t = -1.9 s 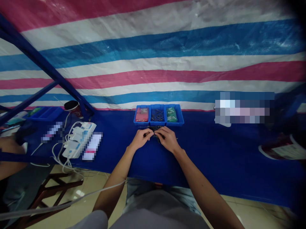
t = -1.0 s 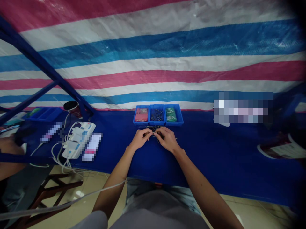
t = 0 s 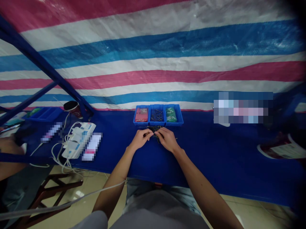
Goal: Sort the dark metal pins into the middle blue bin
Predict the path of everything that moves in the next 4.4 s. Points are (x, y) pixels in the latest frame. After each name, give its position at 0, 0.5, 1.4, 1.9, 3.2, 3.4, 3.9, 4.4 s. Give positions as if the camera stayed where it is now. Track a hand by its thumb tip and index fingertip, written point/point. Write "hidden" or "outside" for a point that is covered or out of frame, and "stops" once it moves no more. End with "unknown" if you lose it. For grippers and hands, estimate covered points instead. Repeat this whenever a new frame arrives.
dark metal pin: (154, 133) (153, 133) (154, 133) (154, 133) (154, 118) hidden hidden hidden
right hand: (156, 132)/(158, 137) (155, 134)/(154, 134) (155, 134)/(154, 135) (156, 133)/(157, 138) (156, 119)/(155, 120) (161, 123)/(159, 124) (162, 129)/(162, 131) (163, 130)/(162, 131)

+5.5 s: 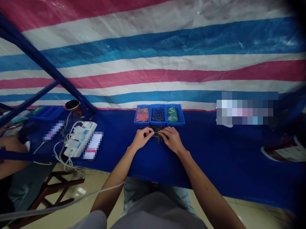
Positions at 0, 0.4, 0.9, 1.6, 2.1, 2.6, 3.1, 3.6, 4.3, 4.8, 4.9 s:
right hand: (160, 133)/(158, 133) (158, 135)/(156, 135) (158, 135)/(155, 135) (159, 134)/(156, 135) (158, 133)/(161, 138) (159, 135)/(155, 134) (157, 135)/(154, 134) (157, 135)/(155, 136) (157, 134)/(160, 139) (157, 135)/(162, 142) (156, 136)/(162, 141)

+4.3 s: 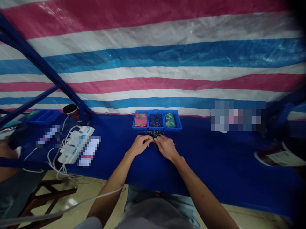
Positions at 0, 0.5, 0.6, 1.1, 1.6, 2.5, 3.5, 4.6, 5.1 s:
right hand: (155, 139)/(158, 145) (155, 140)/(160, 147) (154, 141)/(160, 147) (155, 141)/(154, 141) (154, 142)/(154, 144) (156, 141)/(153, 142) (155, 139)/(157, 145) (156, 139)/(153, 139) (157, 140)/(152, 139)

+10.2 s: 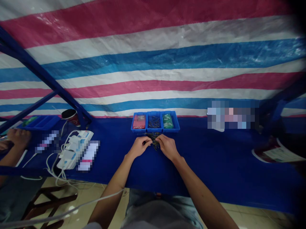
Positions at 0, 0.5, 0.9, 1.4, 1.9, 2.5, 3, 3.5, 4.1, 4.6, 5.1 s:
dark metal pin: (155, 139) (156, 139) (157, 137) (156, 120) hidden hidden hidden hidden hidden hidden hidden
right hand: (157, 138)/(157, 142) (157, 138)/(157, 141) (160, 137)/(157, 138) (158, 121)/(156, 118) (163, 134)/(161, 133) (155, 142)/(152, 142) stops

